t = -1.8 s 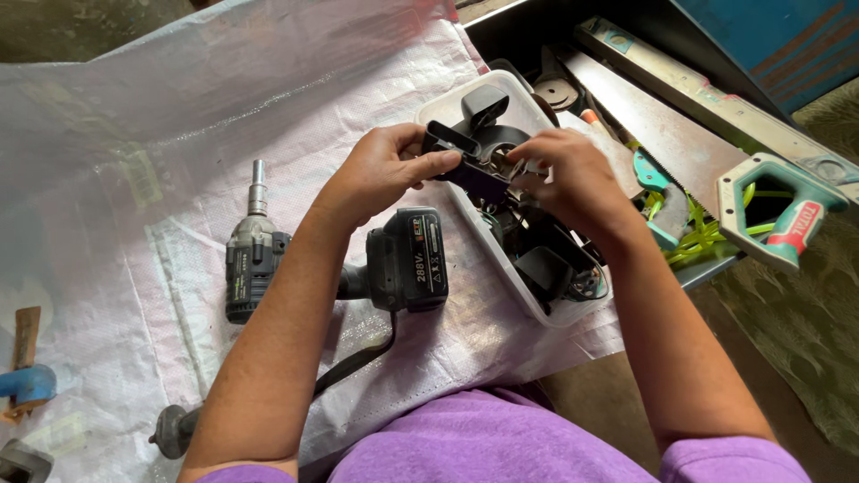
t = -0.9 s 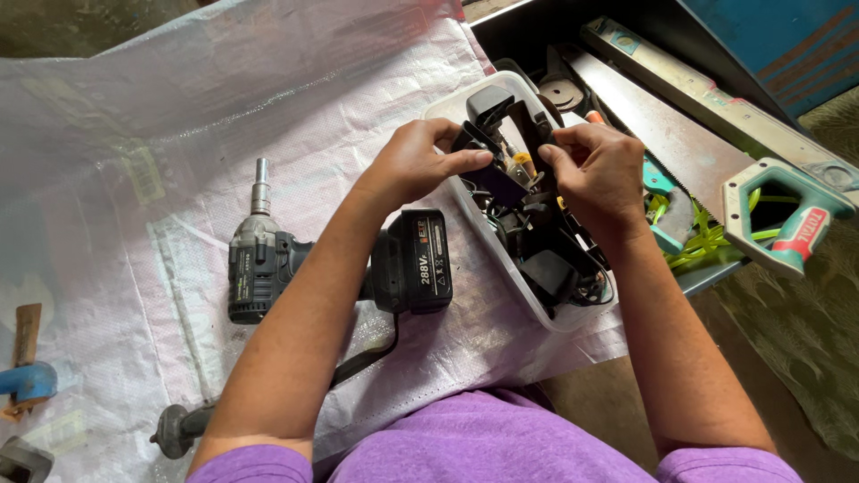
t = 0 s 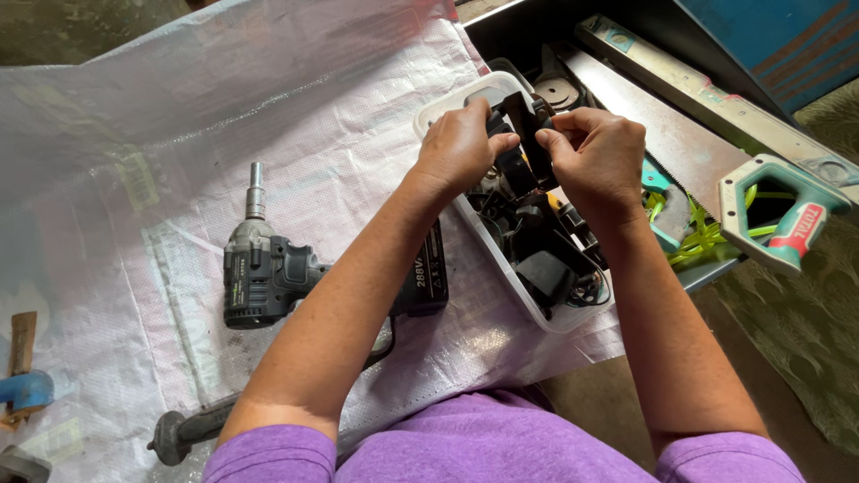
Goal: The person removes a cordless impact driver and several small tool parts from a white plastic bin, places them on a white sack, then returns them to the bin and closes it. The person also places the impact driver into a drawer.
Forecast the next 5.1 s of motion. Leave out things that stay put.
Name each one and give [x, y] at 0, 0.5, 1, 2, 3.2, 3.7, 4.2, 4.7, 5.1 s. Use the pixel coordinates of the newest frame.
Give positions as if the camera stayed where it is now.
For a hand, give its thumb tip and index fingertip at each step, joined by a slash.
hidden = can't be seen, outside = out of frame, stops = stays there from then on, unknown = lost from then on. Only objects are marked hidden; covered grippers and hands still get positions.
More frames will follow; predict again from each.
black angular bracket with holes: [510, 161] [515, 155] [518, 151] [511, 142] stops
black guide attachment with ring clamp: [530, 129] [535, 132] [533, 121] [551, 124] stops
left hand: [522, 141]/[488, 125] [519, 151]/[498, 128] [518, 157]/[493, 119] [365, 220]/[295, 166] [122, 352]/[11, 339] [125, 355]/[16, 346] [123, 356]/[8, 348] [41, 371]/outside outside
right hand: [544, 132]/[550, 122] [546, 134]/[552, 125] [540, 121]/[545, 111] [370, 240]/[372, 172] [129, 357]/[102, 281] unknown

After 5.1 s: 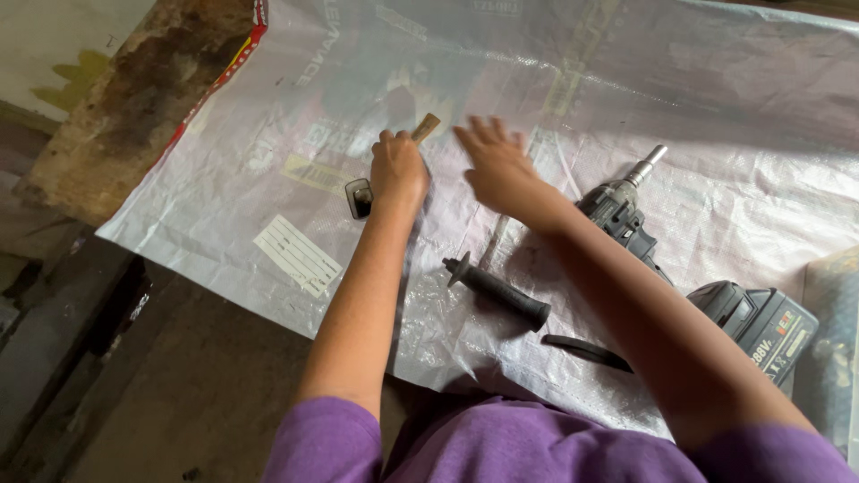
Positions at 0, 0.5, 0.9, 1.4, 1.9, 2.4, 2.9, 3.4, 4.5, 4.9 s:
blue plastic elbow piece: hidden hidden [478, 159] [807, 228] outside outside outside outside stops
rusty orange metal bracket: [424, 127] [430, 167] [502, 181] [849, 263] outside outside outside hidden hidden hidden
left hand: [410, 160]/[402, 145] [408, 175]/[402, 160] [486, 175]/[480, 135] [793, 256]/[830, 206] outside outside outside outside [577, 202]/[549, 137] [517, 187]/[489, 134]
right hand: [468, 175]/[454, 125] [448, 172]/[438, 164] [517, 203]/[518, 192] [850, 296]/[838, 278] outside outside outside outside [623, 233]/[660, 175] [520, 205]/[541, 145]

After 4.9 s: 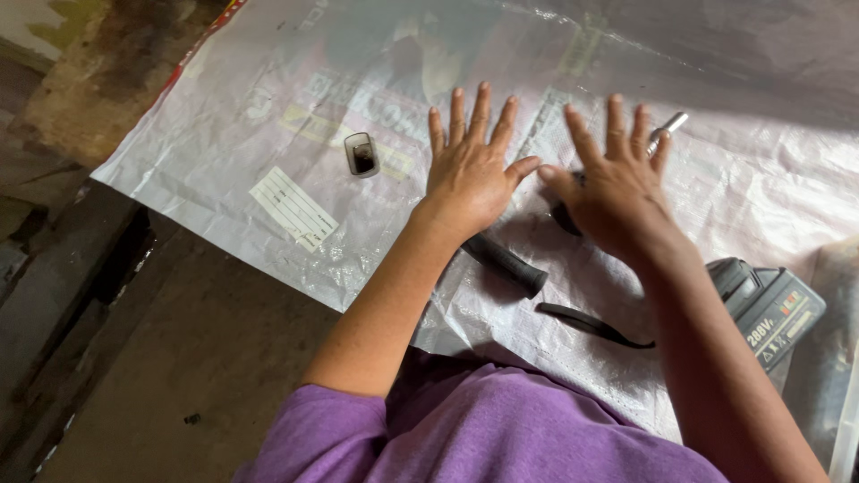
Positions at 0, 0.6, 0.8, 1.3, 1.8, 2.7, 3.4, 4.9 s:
smoky rectangular plastic nozzle: [361, 154] [361, 154] [361, 154] [373, 161] [457, 152] [778, 244] hidden hidden
left hand: [542, 152]/[516, 93] [413, 177]/[363, 81] [383, 195]/[334, 102] [383, 192]/[356, 126] [465, 184]/[455, 123] [805, 287]/outside outside [844, 262]/[843, 155]
right hand: [544, 172]/[571, 108] [430, 178]/[442, 106] [419, 192]/[425, 114] [425, 205]/[420, 118] [485, 204]/[479, 111] [808, 313]/outside outside outside

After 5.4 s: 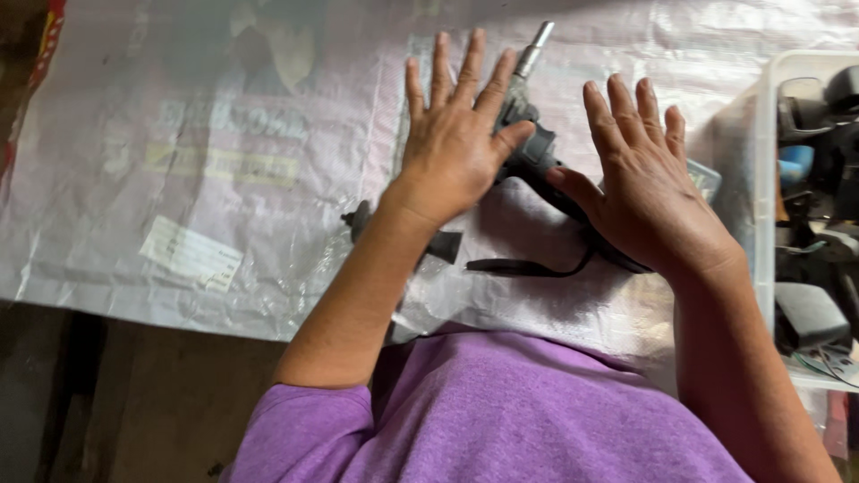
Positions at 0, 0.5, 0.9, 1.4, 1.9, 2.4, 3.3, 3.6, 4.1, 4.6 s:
black side handle with flange: [438, 243] [438, 243] [438, 243] [413, 214] [613, 106] outside outside outside outside outside
left hand: [534, 124]/[509, 47] [422, 126]/[394, 64] [410, 138]/[379, 77] [424, 139]/[393, 86] [545, 87]/[514, 12] [776, 111]/[791, 30] [835, 158]/outside outside outside outside
right hand: [552, 178]/[594, 86] [453, 213]/[451, 122] [427, 219]/[426, 138] [423, 243]/[415, 202] [582, 159]/[605, 95] outside outside outside outside outside

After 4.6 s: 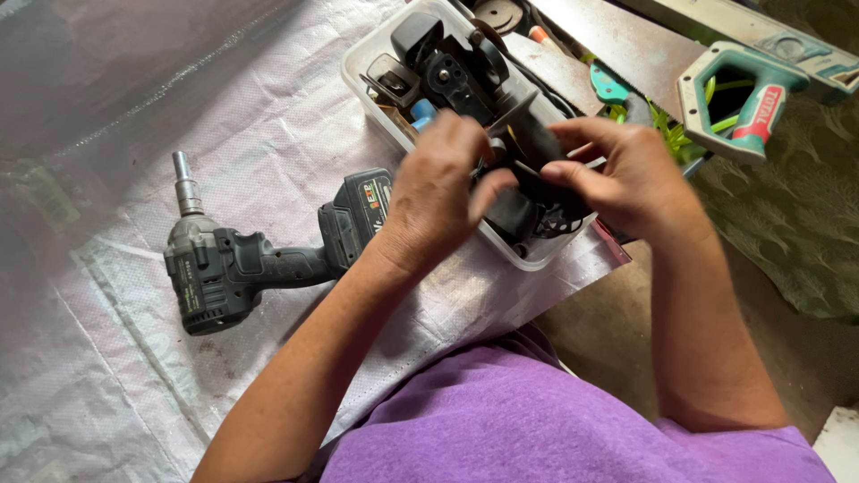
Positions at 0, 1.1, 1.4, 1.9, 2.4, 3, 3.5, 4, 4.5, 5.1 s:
black side handle with flange: [533, 137] [595, 127] [606, 127] [570, 149] [567, 154] [600, 130] [626, 122] [606, 169] [574, 153] [579, 165]
black and grey drill chuck: hidden [576, 172] [577, 175] [524, 162] [519, 171] [526, 172] [507, 160] stops
left hand: [508, 183]/[478, 160] [584, 189]/[538, 149] [586, 202]/[552, 127] [540, 192]/[490, 112] [526, 208]/[498, 126] [529, 210]/[501, 117] [586, 169]/[611, 92] [572, 152]/[591, 141] [597, 208]/[574, 204] [590, 261]/[570, 249]
right hand: [548, 176]/[541, 140] [596, 143]/[606, 101] [607, 146]/[619, 105] [576, 178]/[581, 138] [575, 183]/[582, 142] [602, 168]/[598, 112] [579, 153]/[613, 102] [624, 207]/[610, 150] [621, 206]/[612, 189] [620, 206]/[617, 195]

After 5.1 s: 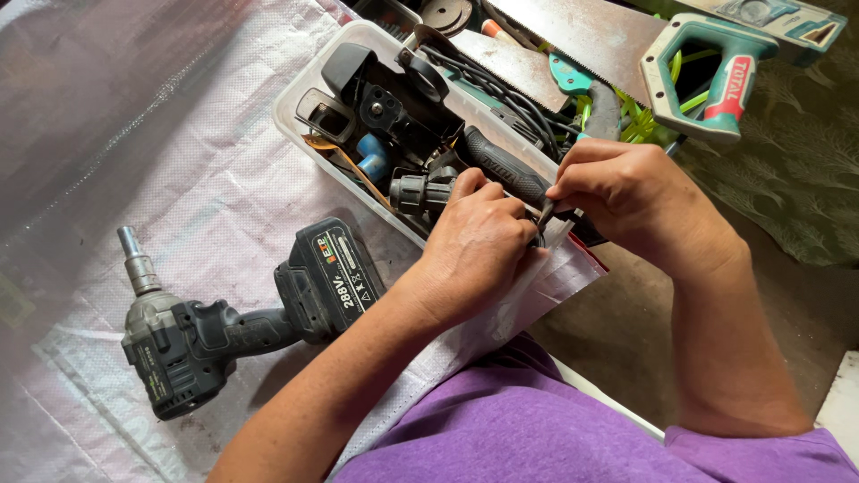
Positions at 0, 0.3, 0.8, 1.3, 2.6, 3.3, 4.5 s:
black side handle with flange: [507, 166] [508, 167] [504, 166] [503, 164] [496, 161] [494, 156] [495, 163]
left hand: [540, 260]/[519, 249] [505, 254]/[504, 251] [506, 241]/[516, 229] [521, 265]/[506, 243] [441, 109]/[430, 116] [435, 104]/[422, 111] [441, 109]/[429, 110]
right hand: [558, 201]/[552, 191] [552, 193]/[557, 188] [547, 201]/[555, 193] [547, 197]/[558, 193] [572, 207]/[535, 203] [556, 192]/[528, 195] [542, 209]/[527, 201]

